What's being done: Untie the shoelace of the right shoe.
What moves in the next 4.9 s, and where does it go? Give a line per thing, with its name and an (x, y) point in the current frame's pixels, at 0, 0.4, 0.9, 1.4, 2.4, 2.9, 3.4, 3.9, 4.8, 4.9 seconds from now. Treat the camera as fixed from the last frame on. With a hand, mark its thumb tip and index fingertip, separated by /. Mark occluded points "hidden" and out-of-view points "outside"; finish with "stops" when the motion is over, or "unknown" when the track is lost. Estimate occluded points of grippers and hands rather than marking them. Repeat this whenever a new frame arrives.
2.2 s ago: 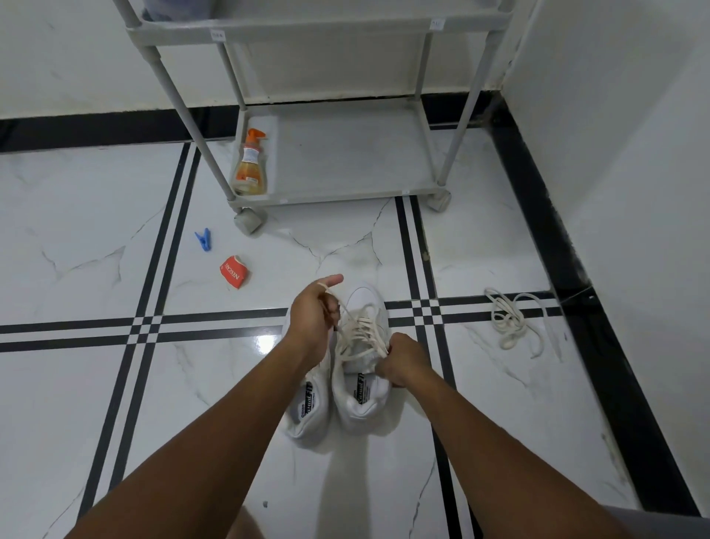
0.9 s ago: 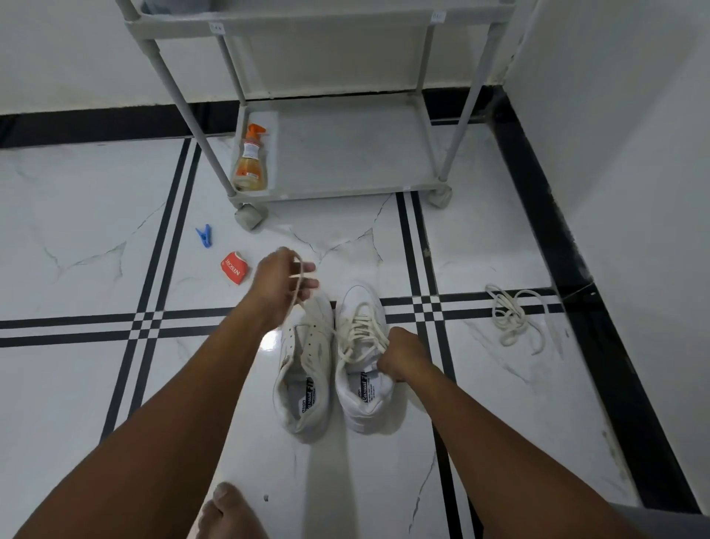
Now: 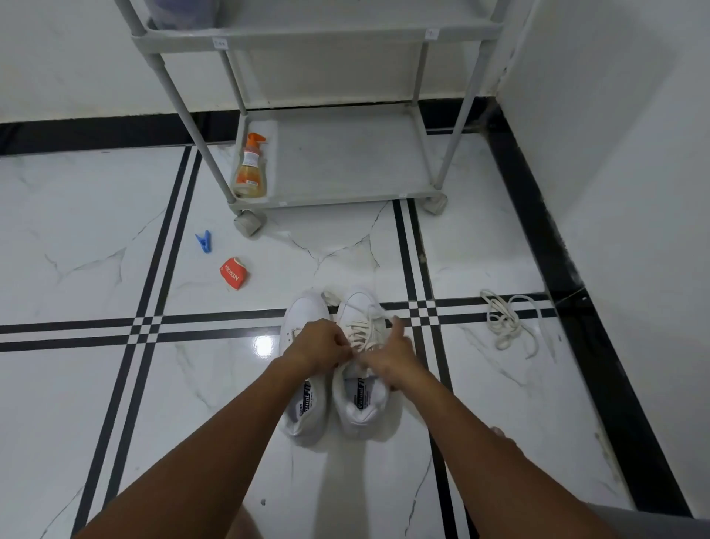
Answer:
left hand: (348, 349)/(344, 352) (351, 351)/(342, 355) (353, 343)/(340, 351) (344, 306)/(331, 313) (358, 320)/(345, 336) (348, 328)/(338, 290) (361, 360)/(352, 350) (350, 374)/(349, 354) (338, 363)/(338, 346) (338, 363)/(339, 344)
right hand: (356, 355)/(395, 315) (372, 376)/(383, 363) (378, 375)/(386, 363) (382, 373)/(390, 362) (385, 376)/(393, 360) (378, 378)/(388, 348) (373, 346)/(371, 352) (369, 357)/(374, 357) (367, 335)/(381, 349) (367, 308)/(372, 331)

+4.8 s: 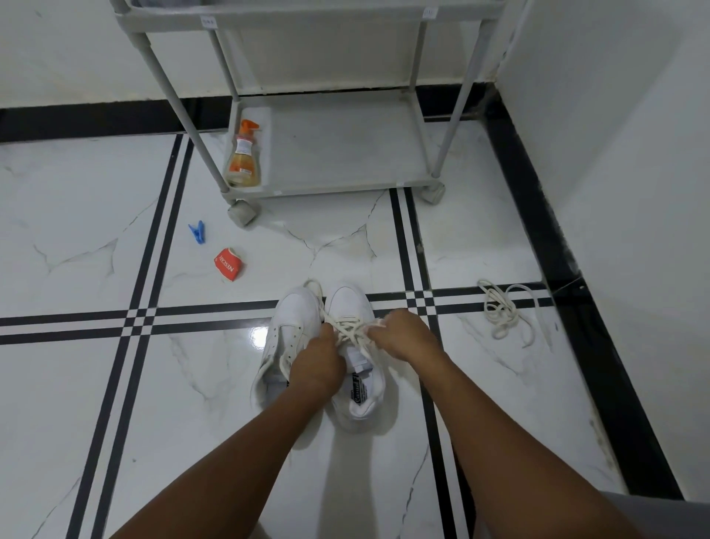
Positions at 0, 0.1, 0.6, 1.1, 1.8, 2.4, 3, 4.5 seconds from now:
white shoelace: (349, 328) (349, 327) (345, 324) (352, 323) (369, 325) (366, 329) (360, 332) (348, 325)
left hand: (335, 353)/(335, 336) (335, 354)/(336, 335) (333, 354)/(334, 340) (333, 323)/(339, 335) (356, 332)/(351, 337) (352, 310)/(340, 320) (355, 302)/(350, 322) (331, 288)/(322, 296)
right hand: (364, 326)/(378, 339) (364, 298)/(369, 321) (359, 313)/(367, 327) (354, 337)/(386, 306) (372, 363)/(370, 345) (361, 360)/(365, 345) (365, 363)/(369, 347) (366, 367)/(371, 350)

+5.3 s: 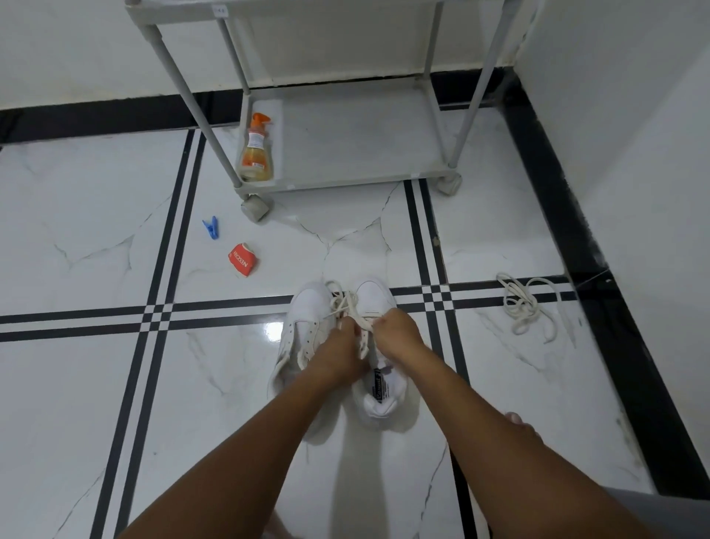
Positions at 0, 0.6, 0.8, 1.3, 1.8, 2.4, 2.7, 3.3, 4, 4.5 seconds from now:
white shoelace: (354, 312) (355, 317) (351, 316) (358, 321) (363, 323) (361, 329) (357, 329) (357, 325) (366, 322) (368, 318)
left hand: (374, 366)/(359, 336) (368, 364)/(348, 327) (372, 362)/(348, 332) (365, 356)/(344, 329) (364, 353)/(347, 332) (364, 358)/(343, 337) (366, 362)/(342, 334) (361, 361)/(335, 333) (355, 360)/(333, 331) (350, 331)/(361, 331)
right hand: (380, 321)/(380, 328) (384, 334)/(391, 333) (373, 323)/(379, 336) (380, 336)/(390, 344) (384, 294)/(378, 298) (376, 344)/(394, 341) (372, 317)/(382, 333) (374, 305)/(381, 322) (382, 280)/(383, 289) (358, 342)/(395, 324)

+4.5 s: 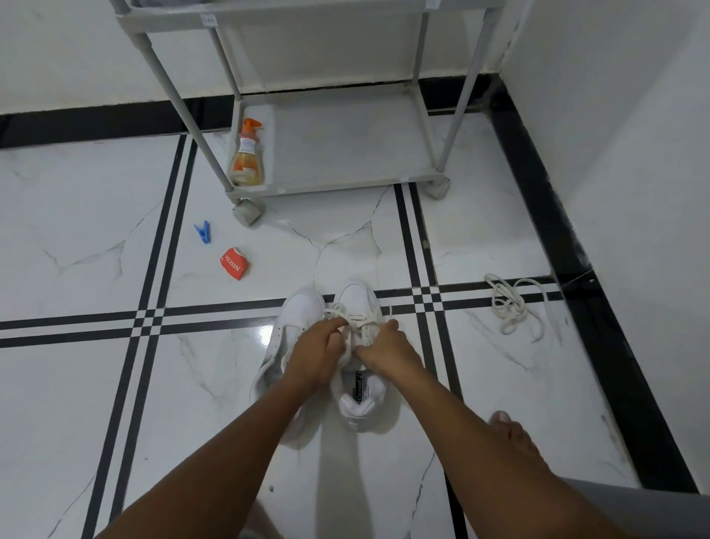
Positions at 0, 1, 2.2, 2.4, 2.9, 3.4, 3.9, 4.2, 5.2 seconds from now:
white shoelace: (357, 320) (388, 331) (364, 328) (369, 325) (345, 324) (349, 322) (351, 325) (342, 317) (354, 320)
left hand: (339, 333)/(350, 333) (354, 319)/(349, 315) (338, 311)/(343, 298) (335, 306)/(346, 296) (318, 346)/(302, 337) (320, 309)/(316, 319) (328, 344)/(313, 338) (320, 257)/(325, 269) (340, 335)/(335, 319)
right hand: (347, 344)/(384, 326) (353, 368)/(360, 326) (356, 364)/(384, 334) (355, 366)/(380, 332) (360, 365)/(381, 331) (364, 366)/(381, 331) (366, 368)/(379, 327) (365, 366)/(380, 328) (374, 334)/(373, 345)

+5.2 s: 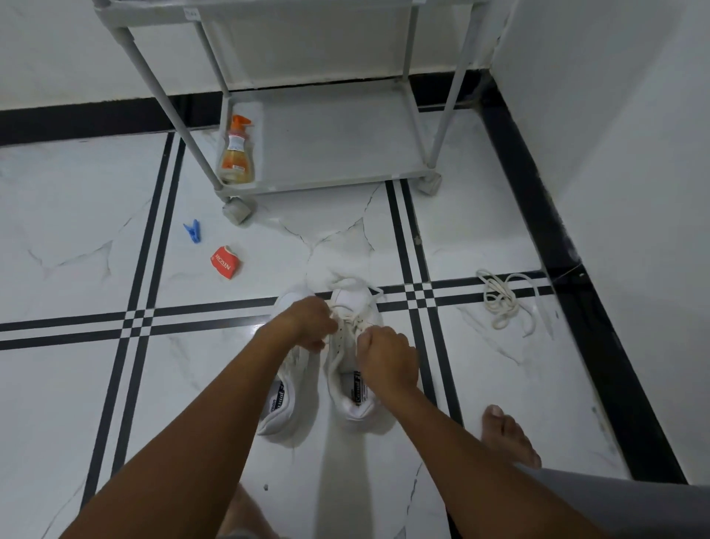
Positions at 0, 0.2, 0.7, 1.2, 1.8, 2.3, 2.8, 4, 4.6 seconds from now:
white shoelace: (347, 317) (350, 319) (343, 311) (339, 311) (363, 316) (363, 317) (365, 319) (341, 301) (340, 305)
left hand: (333, 332)/(329, 316) (350, 347)/(339, 329) (356, 344)/(335, 331) (357, 345)/(337, 328) (353, 343)/(334, 324) (356, 343)/(334, 325) (355, 344)/(333, 324) (378, 229)/(350, 261) (335, 235)/(336, 250)
right hand: (368, 331)/(367, 341) (361, 324)/(363, 332) (361, 321)/(359, 330) (359, 317)/(369, 321) (367, 283)/(371, 306) (367, 277)/(373, 297) (366, 309)/(376, 321) (337, 361)/(377, 338) (338, 364)/(375, 338)

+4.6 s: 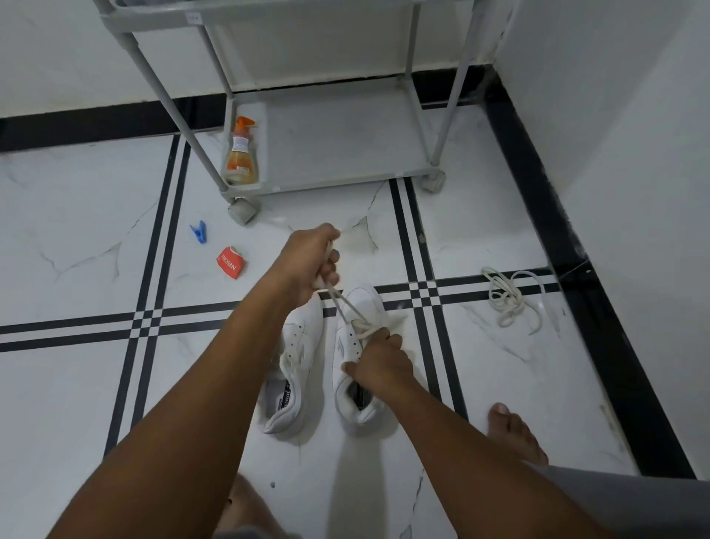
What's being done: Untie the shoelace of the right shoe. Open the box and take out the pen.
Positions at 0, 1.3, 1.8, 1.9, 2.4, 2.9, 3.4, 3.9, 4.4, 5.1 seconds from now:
white shoelace: (344, 304) (355, 258) (335, 293) (340, 299) (412, 279) (521, 266) (521, 266) hidden hidden hidden
left hand: (338, 234)/(339, 250) (344, 250)/(327, 274) (332, 278)/(331, 277) (337, 285)/(341, 286) (401, 237)/(422, 264) (500, 205)/(488, 233) (377, 123)/(385, 164) outside/(297, 68) outside outside
right hand: (342, 362)/(380, 337) (342, 363)/(380, 336) (377, 302)/(377, 300) (366, 297)/(357, 298) (444, 268)/(420, 264) (555, 248)/(548, 255) (422, 163)/(409, 178) (357, 17)/(323, 48) outside outside

